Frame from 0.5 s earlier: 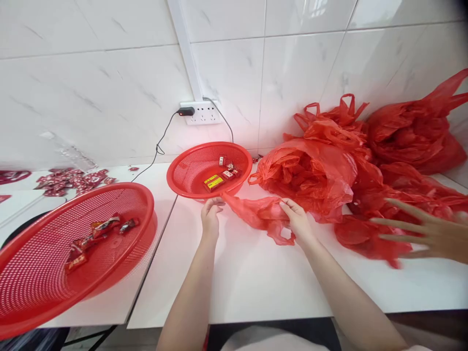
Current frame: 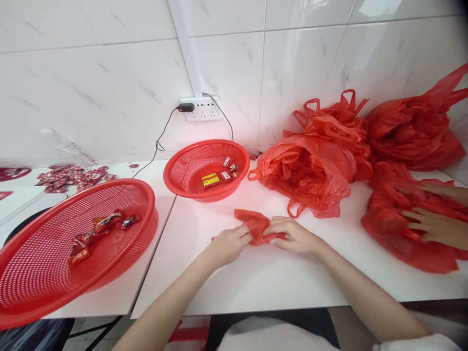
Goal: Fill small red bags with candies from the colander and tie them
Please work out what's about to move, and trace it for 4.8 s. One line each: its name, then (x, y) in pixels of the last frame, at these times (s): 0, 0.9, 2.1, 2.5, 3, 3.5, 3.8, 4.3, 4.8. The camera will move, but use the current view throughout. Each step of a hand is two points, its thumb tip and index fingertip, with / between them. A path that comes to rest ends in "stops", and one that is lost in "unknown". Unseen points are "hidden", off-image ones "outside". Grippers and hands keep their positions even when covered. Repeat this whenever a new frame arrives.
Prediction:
small red plastic bag: (254, 227) (246, 227) (249, 227) (241, 227) (243, 231) stops
red plastic colander: (206, 170) (206, 170) (206, 170) (206, 170) (206, 166) (208, 143) (229, 144) (236, 154) (217, 150)
yellow and red snack packet: (210, 179) (210, 179) (210, 179) (210, 179) (208, 174) (212, 174) (225, 175) (229, 181) (218, 179)
bunch of red and white wrapped candies: (229, 170) (229, 170) (229, 170) (229, 170) (227, 164) (234, 171) (240, 183) (247, 192) (240, 197)
left hand: (245, 238)/(251, 241) (249, 229)/(253, 228) (223, 235)/(235, 227) (231, 236)/(233, 212) (205, 197)/(209, 193) (213, 203)/(214, 197) (223, 207)/(222, 195) (223, 207)/(224, 199) (217, 204)/(220, 199)
right hand: (268, 238)/(262, 237) (276, 219)/(273, 214) (253, 223)/(242, 215) unknown

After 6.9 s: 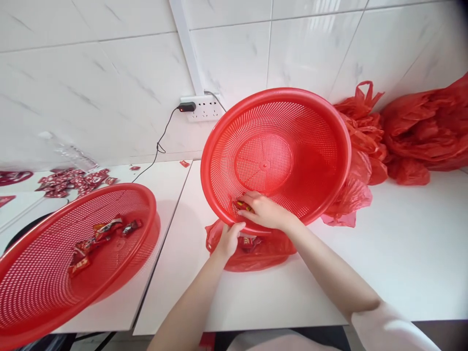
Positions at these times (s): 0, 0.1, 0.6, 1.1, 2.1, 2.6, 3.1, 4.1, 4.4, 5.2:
small red plastic bag: (254, 251) (254, 251) (254, 251) (254, 251) (254, 251) (254, 251) (254, 251) (253, 251) (262, 262) (284, 267)
red plastic colander: (274, 159) (271, 159) (240, 149) (215, 148) (245, 88) (7, 245) (19, 323) (68, 267) stops
red plastic colander: (78, 255) (78, 255) (78, 255) (78, 255) (78, 255) (144, 210) (197, 173) stops
yellow and red snack packet: (245, 206) (248, 203) (253, 184) (254, 202) (274, 245) (274, 245) (274, 245) (274, 245) (284, 245) hidden
bunch of assorted wrapped candies: (102, 238) (102, 238) (102, 238) (102, 238) (102, 238) (162, 202) (214, 171) (217, 168) stops
left hand: (246, 222)/(246, 210) (243, 220)/(245, 209) (229, 212)/(229, 204) (217, 208)/(217, 199) (164, 214)/(153, 213) unknown
right hand: (239, 211)/(236, 203) (243, 204)/(238, 205) (254, 186)/(252, 182) (255, 202)/(248, 203) (307, 157)/(304, 159) (243, 203)/(236, 204) (141, 251)/(148, 255) (300, 237)/(298, 233) (324, 202)/(321, 198) (280, 192)/(264, 189)

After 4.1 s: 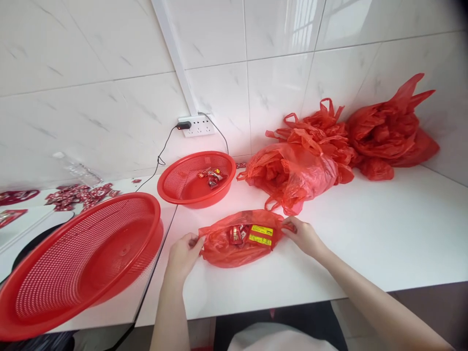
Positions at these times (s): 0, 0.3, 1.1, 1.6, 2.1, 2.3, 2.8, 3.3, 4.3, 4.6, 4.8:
small red plastic bag: (240, 239) (239, 235) (249, 229) (240, 220) (247, 219) (249, 217) (247, 208) (253, 198) (318, 232) (408, 206) (408, 206)
bunch of red and white wrapped candies: (238, 235) (241, 225) hidden hidden hidden hidden hidden hidden hidden hidden hidden
left hand: (208, 239)/(204, 243) (192, 221)/(190, 227) (249, 183)/(250, 197) (239, 177)/(252, 176) (249, 199)/(246, 199) (245, 191)/(244, 193) (248, 191)/(257, 184) (217, 188)/(223, 194) (237, 207)/(234, 196) (240, 207)/(237, 197) (242, 210)/(239, 199)
right hand: (284, 229)/(283, 227) (293, 194)/(293, 191) (252, 184)/(241, 183) (289, 163)/(291, 166) (255, 197)/(245, 175) (249, 198)/(240, 180) (260, 174)/(263, 185) (287, 169)/(285, 165) (306, 212)/(303, 209) (318, 189)/(311, 189) (276, 198)/(269, 194)

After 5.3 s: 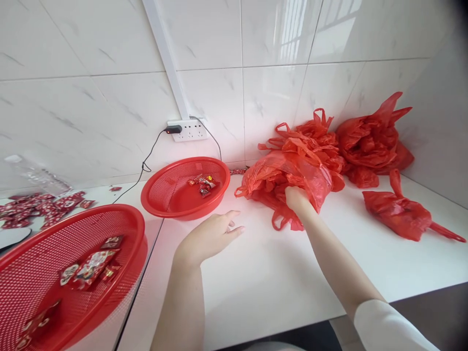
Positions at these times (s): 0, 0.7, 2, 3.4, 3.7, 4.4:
small red plastic bag: (287, 198) (260, 212) (238, 256) (244, 247) (239, 248) (239, 250)
left hand: (244, 227)/(241, 213) (247, 194)/(249, 195) (219, 223)/(217, 228) unknown
right hand: (285, 195)/(285, 195) (262, 214)/(259, 189) (239, 232)/(236, 234) (265, 241)/(262, 237) (261, 231)/(258, 228) (243, 240)/(233, 239)

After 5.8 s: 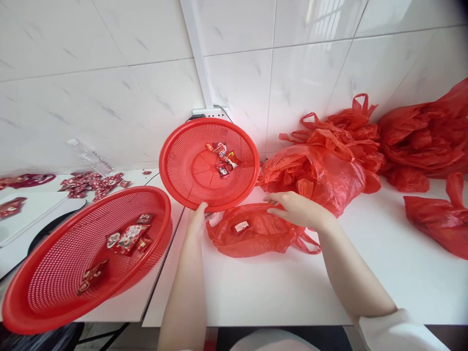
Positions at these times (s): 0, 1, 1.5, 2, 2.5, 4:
red plastic colander: (209, 166) (257, 155) (224, 153) (208, 149) (211, 151) (249, 148)
bunch of assorted wrapped candies: (224, 160) (255, 191) (243, 182) (237, 178) (236, 178) (254, 187)
flat red snack packet: hidden (265, 183) (268, 189) (273, 190) (260, 206) (260, 229)
left hand: (208, 203)/(208, 202) (234, 206)/(232, 206) (222, 202)/(222, 201) (218, 201)/(218, 201) (216, 202)/(216, 200) (230, 202)/(232, 203)
right hand: (271, 209)/(263, 203) (262, 191)/(260, 189) (262, 190)/(253, 188) (267, 179)/(256, 189) (258, 190)/(253, 203) (248, 215)/(245, 202)

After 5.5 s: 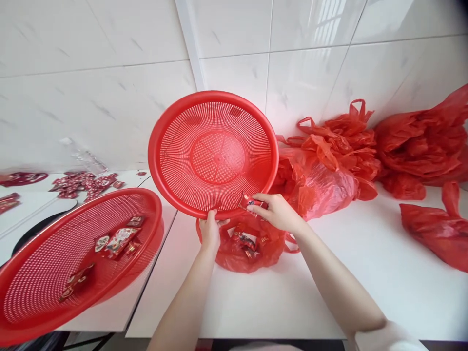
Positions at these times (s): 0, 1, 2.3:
red plastic colander: (82, 257) (82, 257) (197, 180)
red plastic colander: (213, 155) (232, 151) (64, 290)
bunch of assorted wrapped candies: (250, 206) (248, 239) (248, 239)
left hand: (216, 209)/(216, 208) (181, 212)/(179, 212) (212, 213)/(206, 206)
right hand: (248, 207)/(251, 211) (279, 178)/(273, 180) (150, 262)/(156, 262)

